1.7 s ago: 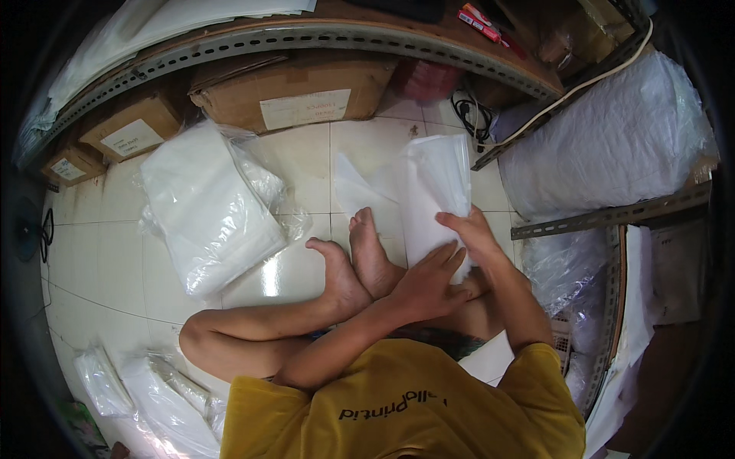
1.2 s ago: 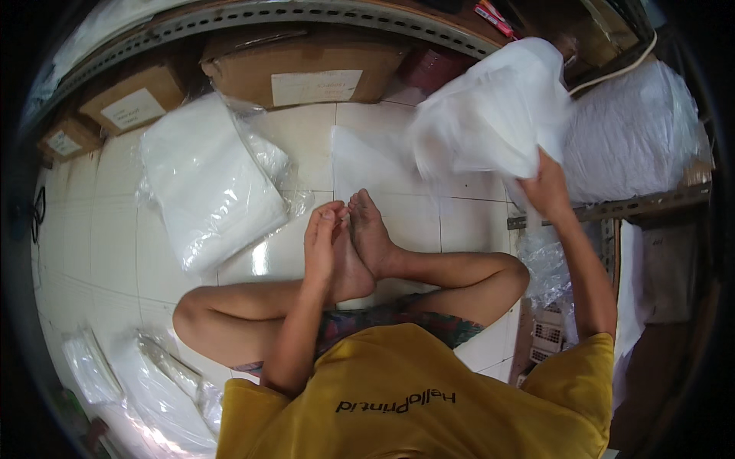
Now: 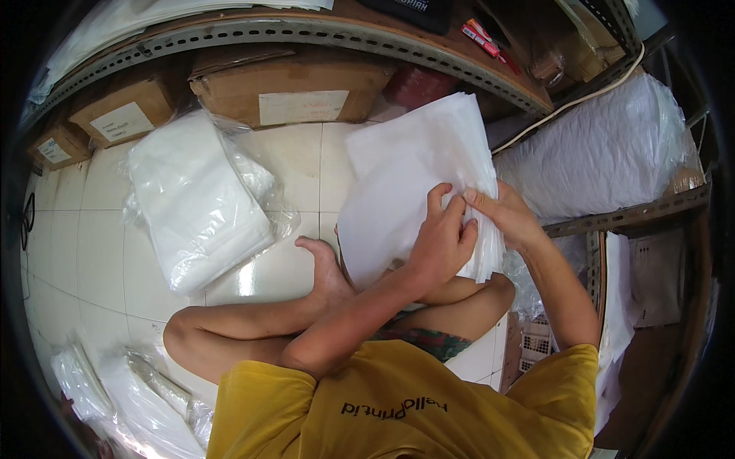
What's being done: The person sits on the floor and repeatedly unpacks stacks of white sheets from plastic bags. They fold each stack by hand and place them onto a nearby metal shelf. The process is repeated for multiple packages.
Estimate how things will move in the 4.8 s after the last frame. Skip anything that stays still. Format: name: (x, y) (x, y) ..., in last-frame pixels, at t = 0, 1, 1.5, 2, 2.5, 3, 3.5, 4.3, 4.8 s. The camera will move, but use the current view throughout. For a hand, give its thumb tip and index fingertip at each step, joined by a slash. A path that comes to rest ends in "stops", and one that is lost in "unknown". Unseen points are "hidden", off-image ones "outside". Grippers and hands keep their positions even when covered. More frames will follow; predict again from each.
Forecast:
stack of white sheets: (419, 189) (463, 179) (420, 212) (382, 220) (439, 204) (503, 207) (417, 162) (387, 192) (420, 186)
left hand: (468, 223)/(464, 204) (320, 202)/(341, 198) (284, 172)/(330, 180) (336, 200)/(331, 201) (366, 219)/(369, 223) (414, 241)/(421, 241) (338, 191)/(332, 187) (333, 182)/(322, 172) (323, 156)/(315, 152)
right hand: (469, 190)/(461, 180) (630, 197)/(620, 159) (509, 218)/(498, 207) (430, 252)/(434, 245) (490, 237)/(494, 205) (576, 246)/(580, 203) (462, 228)/(480, 209) (410, 242)/(422, 229) (465, 211)/(475, 188)

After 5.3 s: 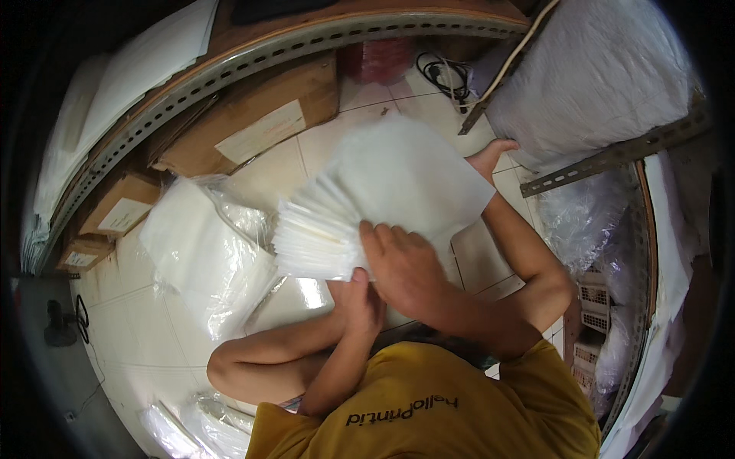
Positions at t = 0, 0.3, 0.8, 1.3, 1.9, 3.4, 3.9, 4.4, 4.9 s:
stack of white sheets: (385, 201) (350, 232) (347, 237) (329, 262) (327, 263) (350, 201) (363, 159) (362, 189) (367, 185)
left hand: (353, 273)/(350, 239) (325, 283)/(315, 274) (319, 288)/(296, 289) (304, 312)/(291, 299) (303, 301)/(290, 281) (342, 213)/(327, 215) (366, 207)/(319, 191) (382, 222)/(332, 192) (382, 217)/(335, 189)
right hand: (376, 260)/(370, 228) (349, 303)/(332, 275) (348, 337)/(331, 310) (374, 217)/(383, 191) (372, 226)/(368, 207) (374, 200)/(386, 171) (400, 181)/(408, 161) (385, 222)/(387, 150) (347, 225)/(345, 154)

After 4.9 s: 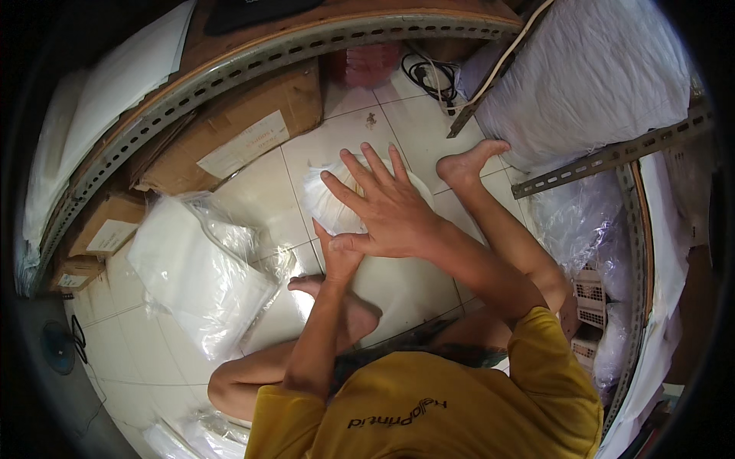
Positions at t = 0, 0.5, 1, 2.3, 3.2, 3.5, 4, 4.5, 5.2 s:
stack of white sheets: (356, 201) (354, 197) (406, 191) (121, 89) (132, 75) (135, 71) (131, 70) (149, 61) (143, 69)
black cap with white print: (255, 11) (255, 11) (255, 11) (255, 11) outside outside outside stops
left hand: (373, 231)/(323, 203) (375, 232)/(330, 205) (383, 229)/(362, 212) (80, 100)/(66, 86) (91, 100)/(93, 86) (101, 101)/(105, 97) (126, 81)/(127, 78) (130, 88)/(129, 70) (106, 84)/(97, 71)
right hand: (336, 246)/(332, 171) (358, 219)/(362, 151) (398, 235)/(413, 218) (129, 43)/(144, 9) outside outside outside (180, 12)/(208, 1) (171, 43)/(194, 14)

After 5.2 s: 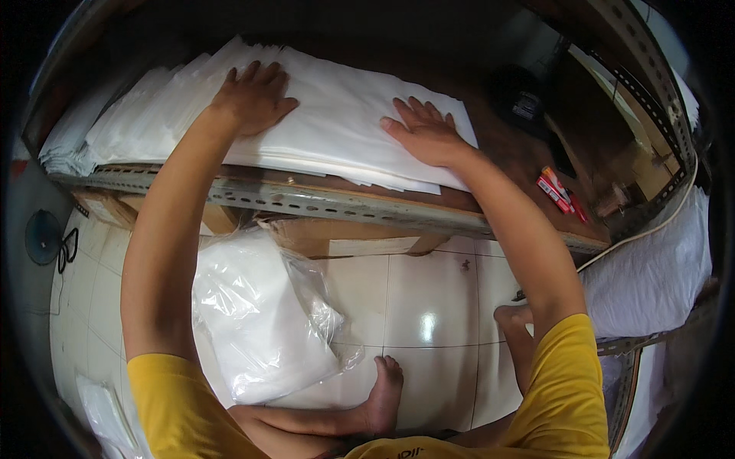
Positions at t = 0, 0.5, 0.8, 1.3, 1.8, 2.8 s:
stack of white sheets: (333, 120) (314, 129) stops
plastic-wrapped pack of white sheets: (258, 319) (258, 319) (261, 322) (263, 357) (258, 379) (261, 358)
left hand: (292, 102)/(281, 73) (200, 199)/(188, 175) (251, 365)/(230, 362) (240, 425)/(240, 410) (278, 438)/(287, 436) (247, 407)/(256, 410)
right hand: (381, 126)/(397, 102) (382, 139)/(392, 112) (316, 341)/(329, 311) (340, 373)/(342, 344) (311, 441)/(302, 430) (254, 411)/(261, 408)

